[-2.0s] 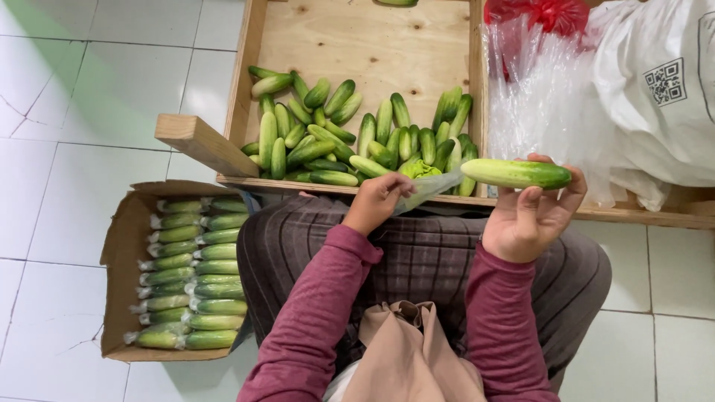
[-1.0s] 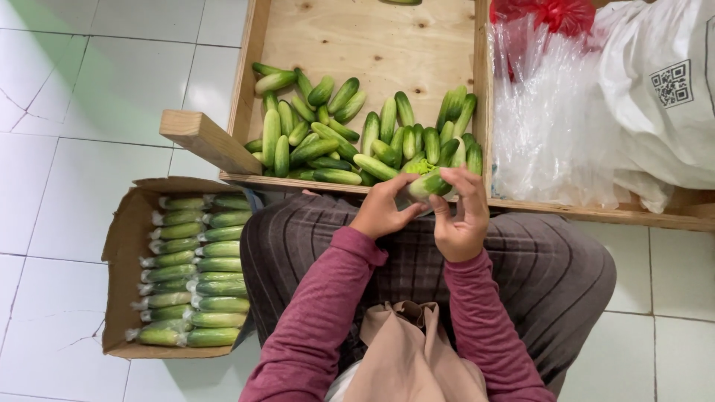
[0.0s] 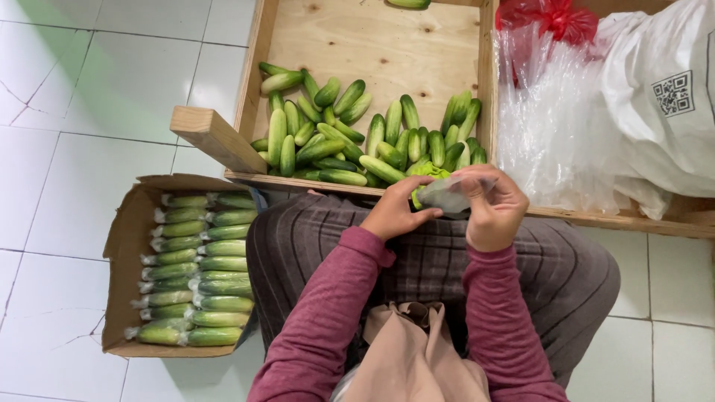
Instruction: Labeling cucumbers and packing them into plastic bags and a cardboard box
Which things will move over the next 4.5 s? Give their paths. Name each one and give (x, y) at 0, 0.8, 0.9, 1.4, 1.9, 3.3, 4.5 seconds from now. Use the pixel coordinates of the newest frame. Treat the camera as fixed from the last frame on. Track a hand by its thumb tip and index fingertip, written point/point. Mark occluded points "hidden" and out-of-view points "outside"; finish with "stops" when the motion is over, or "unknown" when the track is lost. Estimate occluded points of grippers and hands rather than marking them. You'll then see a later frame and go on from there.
pale green cucumber with dark end: (430, 197) (405, 183) (406, 183) (383, 178) (378, 176) (376, 174) (424, 196)
clear plastic bag: (449, 194) (409, 145) (408, 145) (379, 139) (374, 139) (377, 141) (453, 177)
left hand: (441, 213)/(435, 179) (422, 183)/(413, 169) (421, 183)/(411, 169) (400, 172)/(390, 165) (394, 167)/(385, 167) (393, 165)/(384, 166) (438, 210)/(424, 200)
right hand: (464, 173)/(462, 181) (418, 200)/(427, 191) (417, 200)/(426, 190) (424, 194)/(429, 183) (424, 193)/(428, 190) (424, 197)/(420, 191) (450, 185)/(459, 172)

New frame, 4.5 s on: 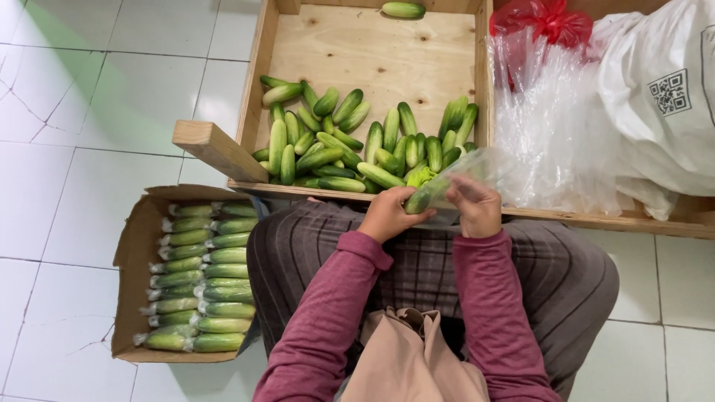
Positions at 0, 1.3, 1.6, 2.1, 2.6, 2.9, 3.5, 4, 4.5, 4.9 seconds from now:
pale green cucumber with dark end: (420, 200) (396, 188) (403, 191) (404, 191) (406, 191) (405, 191) (409, 193) (403, 193) (395, 187) (393, 185)
clear plastic bag: (449, 181) (405, 154) (411, 154) (410, 154) (414, 155) (410, 154) (407, 158) (395, 156) (384, 149) (380, 149)
left hand: (434, 214)/(421, 204) (412, 182)/(403, 176) (413, 189)/(410, 174) (410, 186)/(408, 172) (415, 188)/(412, 175) (412, 184)/(408, 174) (418, 187)/(408, 180) (418, 188)/(404, 169) (407, 183)/(401, 172) (399, 179)/(396, 172)
right hand: (446, 189)/(455, 175) (406, 190)/(407, 191) (417, 189)/(415, 185) (417, 188)/(416, 183) (420, 184)/(420, 179) (422, 179)/(417, 176) (422, 181)/(418, 173) (420, 186)/(413, 176) (392, 212)/(405, 173) (391, 216)/(400, 176)

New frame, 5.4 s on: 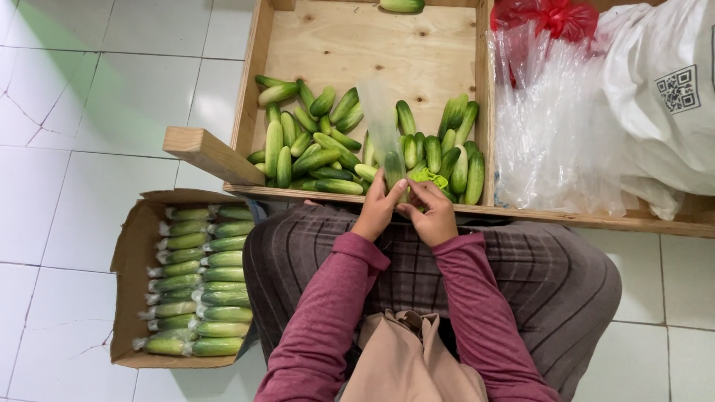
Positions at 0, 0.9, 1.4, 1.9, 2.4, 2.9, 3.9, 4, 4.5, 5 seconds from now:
pale green cucumber with dark end: (395, 179) (373, 201) (393, 207) (390, 210) (384, 205) (379, 192) (426, 200) (426, 189) (426, 190) (430, 183)
clear plastic bag: (387, 147) (352, 177) (406, 191) (418, 205) (412, 198) (408, 189) (424, 198) (424, 189) (424, 190) (428, 183)
left hand: (403, 179)/(399, 162) (356, 164)/(368, 176) (406, 197)/(399, 207) (410, 210)/(404, 211) (418, 206)/(411, 196) (406, 187)/(406, 186) (393, 181)/(396, 178) (390, 178)/(394, 179) (390, 185)/(390, 189) (392, 188)/(392, 187)
right hand: (398, 204)/(406, 177) (388, 217)/(382, 199) (399, 214)/(412, 176) (412, 198)/(416, 185) (462, 179)/(455, 178) (466, 186)/(454, 184) (413, 197)/(417, 180) (416, 194)/(422, 184) (426, 190)/(424, 169) (420, 195)/(419, 191)

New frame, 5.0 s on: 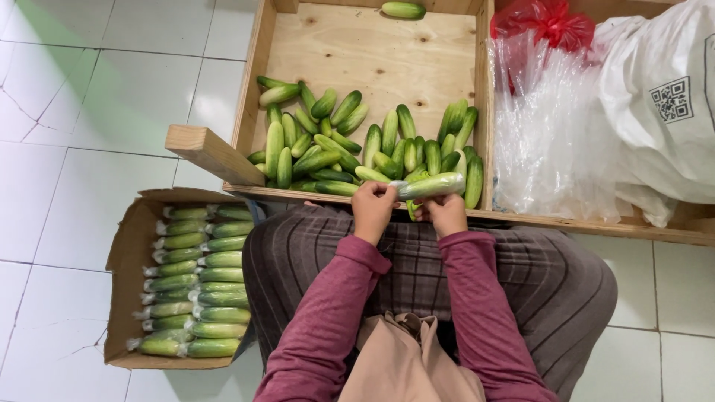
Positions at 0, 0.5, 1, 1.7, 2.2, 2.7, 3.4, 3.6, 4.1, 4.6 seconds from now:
pale green cucumber with dark end: (431, 186) (422, 182) (417, 184) (409, 203) (411, 208) (415, 209) (416, 213) (414, 214) (416, 216) (411, 220)
clear plastic bag: (429, 186) (419, 183) (415, 184) (406, 197) (411, 203) (415, 203) (416, 209) (414, 208) (418, 210) (413, 215)
left hand: (394, 191)/(393, 190) (387, 187)/(387, 187) (389, 188)/(389, 188) (403, 188)/(402, 186) (414, 191)/(411, 188) (420, 199)/(413, 192) (417, 206)/(413, 200) (416, 204)/(413, 199) (413, 201)/(413, 198) (411, 207)/(412, 206)
right hand: (421, 198)/(420, 194) (397, 204)/(400, 199) (406, 199)/(399, 200) (405, 197)/(399, 200) (419, 192)/(417, 190) (419, 190)/(424, 190) (420, 201)/(423, 183) (416, 203)/(421, 186) (426, 192)/(425, 185) (414, 202)/(412, 195)

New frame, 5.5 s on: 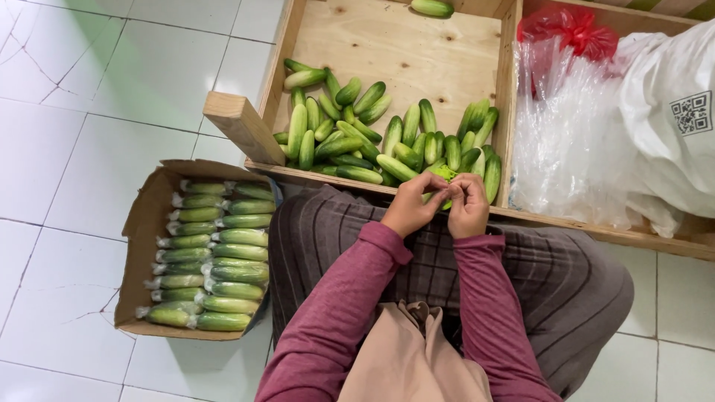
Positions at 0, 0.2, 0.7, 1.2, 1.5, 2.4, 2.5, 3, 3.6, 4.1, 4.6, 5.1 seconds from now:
pale green cucumber with dark end: (442, 201) (443, 201) (436, 194) (416, 181) (420, 177) (220, 250) (226, 254) (234, 260) (231, 258) (240, 245) stops
clear plastic bag: (445, 197) (445, 197) (435, 189) (414, 178) (417, 175) (217, 250) (223, 254) (231, 260) (228, 258) (238, 245) stops
lime green cloth: (442, 176) (442, 176) (442, 176) (442, 176) (442, 176) (442, 176) (442, 176) (442, 176) (442, 176) (442, 176) (441, 192) (425, 195)
left hand: (447, 193)/(446, 187) (449, 194)/(447, 188) (443, 189)/(439, 171) (404, 170)/(414, 156) (408, 165)/(411, 154) (233, 275)/(226, 268) (217, 292)/(211, 284) (225, 282)/(227, 265) (235, 274)/(236, 262) (267, 218)/(268, 207) (400, 183)/(400, 179) (366, 137)/(367, 139)
right hand: (455, 180)/(450, 190) (453, 183)/(453, 191) (480, 173)/(472, 164) (431, 197)/(431, 183) (436, 198)/(440, 185) (226, 264)/(223, 250) (224, 261)/(223, 255) (247, 266)/(252, 261) (232, 263)/(232, 251) (303, 217)/(295, 204) (427, 215)/(445, 192) (411, 212)/(422, 206)

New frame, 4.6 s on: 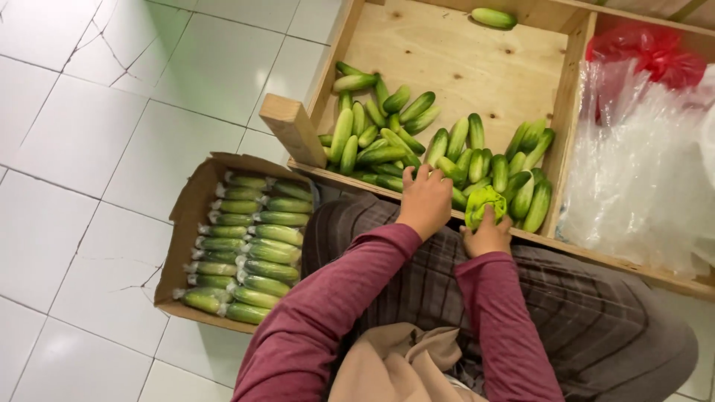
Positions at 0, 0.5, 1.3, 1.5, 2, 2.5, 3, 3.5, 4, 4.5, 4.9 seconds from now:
lime green cloth: (485, 207) (467, 209) (460, 211) (459, 210) (459, 210) (471, 202) (457, 199) (467, 202) (492, 198) (492, 196) (486, 200)
curved green cucumber: (397, 99) (397, 99) (396, 98) (395, 93) (466, 85) (438, 187) (443, 197) (454, 197) (463, 204) (464, 205) (469, 205)
left hand: (445, 193)/(445, 189) (413, 142)/(413, 144) (395, 109)/(386, 95) (397, 98)/(384, 93) (458, 112)/(468, 83) (432, 182)/(452, 184) (439, 190)/(448, 190) (448, 188)/(454, 193) (457, 184)/(464, 195) (468, 199)/(463, 193) (476, 206)/(465, 197)
right hand: (467, 229)/(489, 207) (452, 224)/(463, 219) (441, 225)/(453, 223) (440, 223)/(452, 221) (443, 227)/(453, 220) (473, 206)/(478, 200) (459, 217)/(465, 198) (461, 218)/(467, 201) (477, 207)/(498, 189) (483, 207)/(495, 190) (487, 213)/(490, 195)

